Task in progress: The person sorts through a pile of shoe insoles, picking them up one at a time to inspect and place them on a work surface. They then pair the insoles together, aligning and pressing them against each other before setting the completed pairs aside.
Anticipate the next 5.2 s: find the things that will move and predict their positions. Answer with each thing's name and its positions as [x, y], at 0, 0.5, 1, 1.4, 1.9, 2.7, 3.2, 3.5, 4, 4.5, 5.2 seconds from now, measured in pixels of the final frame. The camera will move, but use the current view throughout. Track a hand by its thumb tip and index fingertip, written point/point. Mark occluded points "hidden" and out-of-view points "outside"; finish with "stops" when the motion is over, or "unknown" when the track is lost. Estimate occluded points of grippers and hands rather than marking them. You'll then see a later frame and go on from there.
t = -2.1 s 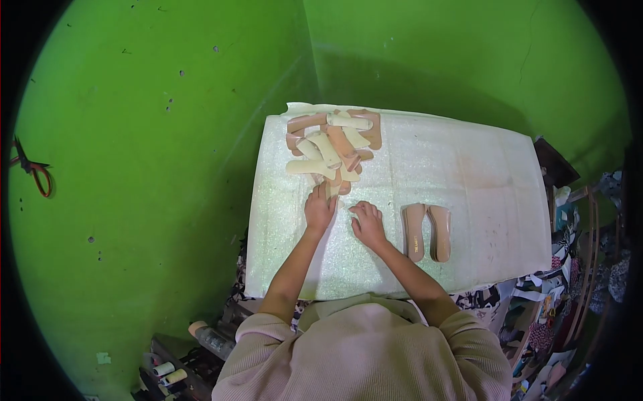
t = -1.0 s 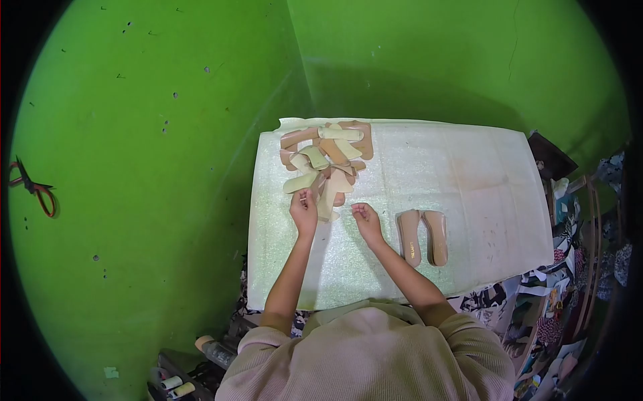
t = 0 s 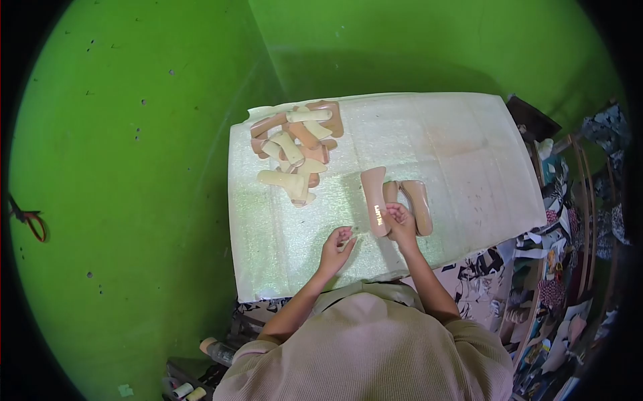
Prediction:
tan insole with gold logo: [376, 200] [392, 209] [391, 208] [391, 209] [389, 207] [391, 209] [393, 216] [393, 217] [391, 203] stops
left hand: [356, 240]/[349, 227] [378, 222]/[372, 188] [378, 223]/[393, 192] [379, 224]/[394, 194] [378, 223]/[391, 197] [381, 224]/[399, 202] [380, 221]/[403, 216] [380, 221]/[405, 214] [336, 211]/[334, 195] [302, 200]/[285, 187] [291, 187]/[281, 178]
right hand: [382, 212]/[384, 206] [400, 221]/[405, 213] [398, 218]/[403, 211] [397, 220]/[401, 212] [398, 220]/[400, 212] [385, 236]/[399, 215] [386, 236]/[407, 217] [386, 236]/[406, 217] [358, 237]/[359, 218] [323, 219]/[318, 203] [323, 212]/[319, 197]

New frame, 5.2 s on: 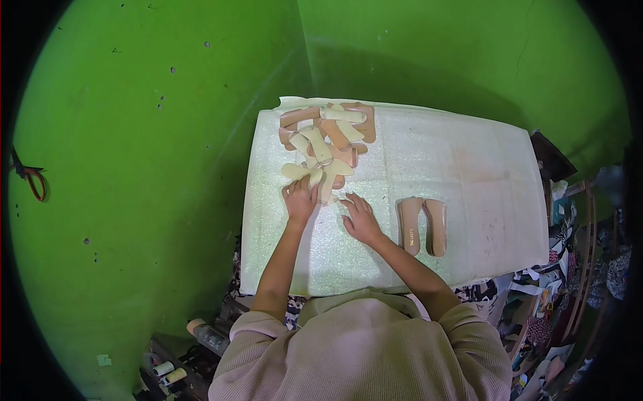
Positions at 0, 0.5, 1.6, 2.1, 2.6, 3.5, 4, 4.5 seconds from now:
tan insole with gold logo: [300, 173] [309, 188] [427, 253] [444, 229] [437, 226] stops
left hand: [316, 186]/[308, 175] [315, 196]/[308, 183] [414, 244]/[419, 243] [418, 251]/[429, 222] [419, 250]/[435, 224] [415, 246]/[437, 234] stops
right hand: [345, 217]/[343, 201] [359, 208]/[363, 194] [437, 242]/[436, 241] [455, 219]/[455, 219] [447, 215]/[449, 214] stops

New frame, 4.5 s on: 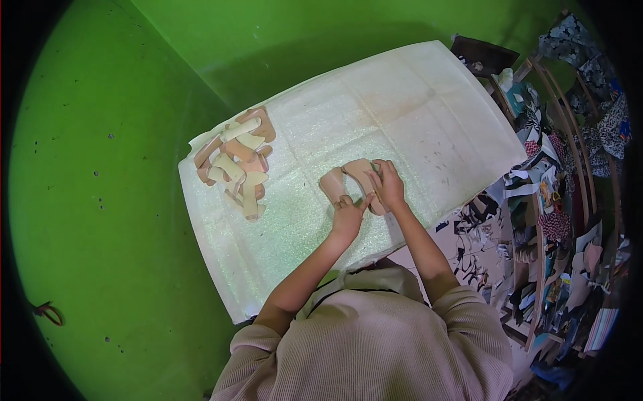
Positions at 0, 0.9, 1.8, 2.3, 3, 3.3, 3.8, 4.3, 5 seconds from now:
tan insole with gold logo: [250, 192] [250, 192] [250, 192] [252, 196] [256, 209] [270, 203] [279, 200] [315, 200] [342, 199]
tan insole with gold logo: [234, 198] [234, 198] [234, 198] [234, 198] [234, 198] [247, 215] [247, 216] [244, 220] [295, 223]
left hand: [356, 214]/[371, 192] [268, 221]/[255, 209] [258, 210]/[241, 204] [255, 215]/[243, 212] [250, 221]/[253, 214] [265, 225]/[263, 216] [272, 230]/[262, 215] [272, 225]/[262, 214] [282, 225]/[276, 206]
right hand: [370, 172]/[375, 163] [293, 218]/[290, 208] [285, 232]/[280, 223] [270, 225]/[267, 215] [267, 226]/[267, 213] [277, 226]/[278, 213] [288, 224]/[288, 212] [327, 222]/[327, 216] [357, 220]/[356, 215]

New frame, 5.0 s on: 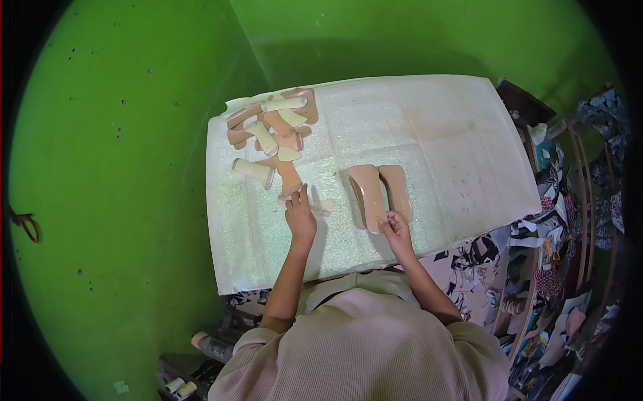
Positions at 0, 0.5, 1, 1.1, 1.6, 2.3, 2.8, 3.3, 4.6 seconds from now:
tan insole with gold logo: [371, 197] [399, 190] [404, 190] [403, 189] [404, 188] [405, 188] [404, 188] [402, 186] [395, 186]
left hand: [304, 206]/[303, 185] [372, 213]/[378, 192] [379, 212]/[388, 187] [380, 213]/[391, 189] [381, 214]/[397, 197] [380, 215]/[397, 202] [381, 215]/[396, 202] [382, 216]/[391, 195] [323, 218]/[311, 202]
right hand: [380, 221]/[380, 216] [401, 215]/[402, 211] [408, 212]/[409, 209] [407, 212]/[409, 207] [409, 211]/[411, 205] [408, 216]/[412, 204] [408, 216]/[414, 204] [390, 215]/[411, 193] [345, 229]/[341, 212]

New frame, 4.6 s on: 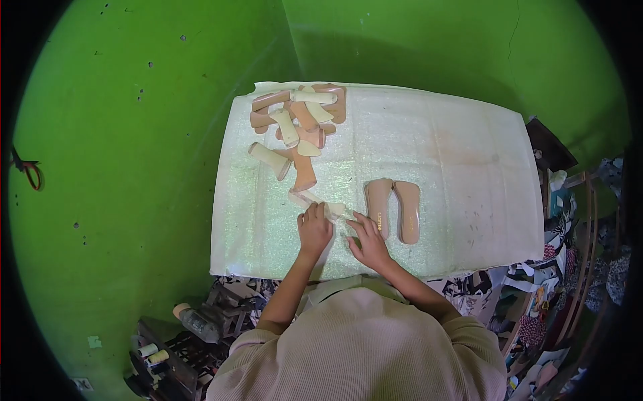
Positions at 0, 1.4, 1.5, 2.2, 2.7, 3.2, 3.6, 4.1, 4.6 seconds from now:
tan insole with gold logo: [320, 204] [321, 207] [322, 209] [319, 210] [319, 208] [354, 215] [381, 217] [388, 210] [381, 210]
left hand: [330, 221]/[321, 203] [312, 225]/[319, 204] [309, 226]/[319, 206] [310, 226]/[316, 206] [314, 226]/[320, 210] [341, 219]/[340, 212] [368, 221]/[367, 213] [370, 236]/[364, 201] [368, 242]/[368, 210]
right hand: [350, 238]/[349, 220] [332, 230]/[328, 197] [334, 231]/[325, 203] [328, 231]/[323, 206] [337, 222]/[331, 214] [369, 221]/[371, 209] [391, 228]/[394, 222] [395, 215]/[397, 214] [387, 214]/[390, 214]

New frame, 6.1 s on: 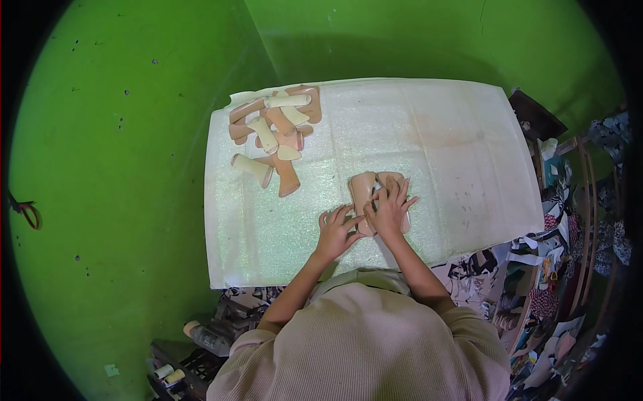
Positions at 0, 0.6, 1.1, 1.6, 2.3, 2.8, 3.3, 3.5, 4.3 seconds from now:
tan insole with gold logo: [286, 175] [286, 175] [286, 175] [288, 177] [314, 184] [357, 199] [397, 198] stops
left hand: [363, 237]/[362, 218] [295, 209]/[280, 191] [287, 207]/[272, 189] [283, 202]/[275, 185] [304, 195]/[303, 191] [348, 205]/[349, 202] [380, 216]/[375, 201] [380, 221]/[375, 199] [382, 223]/[377, 202]
right hand: [371, 204]/[377, 199] [327, 207]/[325, 197] [301, 211]/[294, 195] [308, 204]/[296, 193] [341, 193]/[337, 181] [370, 208]/[374, 194] [407, 202]/[411, 190] [411, 201]/[412, 190] [408, 201]/[407, 193]

